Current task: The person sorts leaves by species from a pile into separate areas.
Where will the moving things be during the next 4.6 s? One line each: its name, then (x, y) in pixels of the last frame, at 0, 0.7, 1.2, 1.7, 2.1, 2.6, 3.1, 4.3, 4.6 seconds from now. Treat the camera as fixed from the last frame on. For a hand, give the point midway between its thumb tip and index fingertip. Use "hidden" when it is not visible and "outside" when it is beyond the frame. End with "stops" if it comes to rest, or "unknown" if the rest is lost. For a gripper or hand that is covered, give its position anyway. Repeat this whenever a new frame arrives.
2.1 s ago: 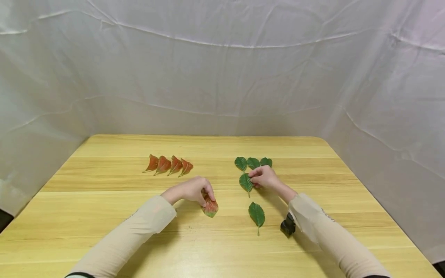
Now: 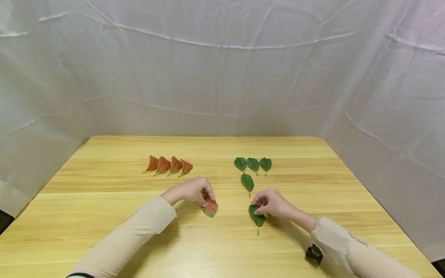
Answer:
red-orange leaf with green tip: (210, 207) (209, 204) (206, 197) (194, 185) (180, 180) (165, 180) (153, 179) (146, 183) (146, 183)
left hand: (211, 204) (209, 202) (205, 193) (192, 185) (178, 181) (164, 180) (152, 178) (144, 183) (143, 183)

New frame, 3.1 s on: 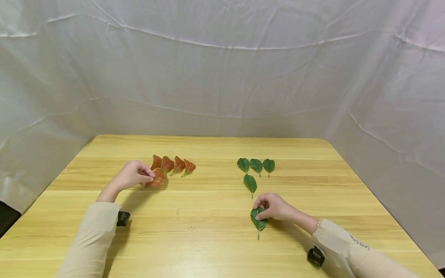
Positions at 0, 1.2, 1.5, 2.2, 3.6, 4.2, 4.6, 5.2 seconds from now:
red-orange leaf with green tip: (156, 178) (150, 183) stops
large green leaf: (259, 219) (259, 219) (259, 219) (259, 219) (259, 219) (260, 219) (263, 209) (266, 190)
left hand: (155, 178) (148, 183) (146, 182) (147, 175) (152, 184) stops

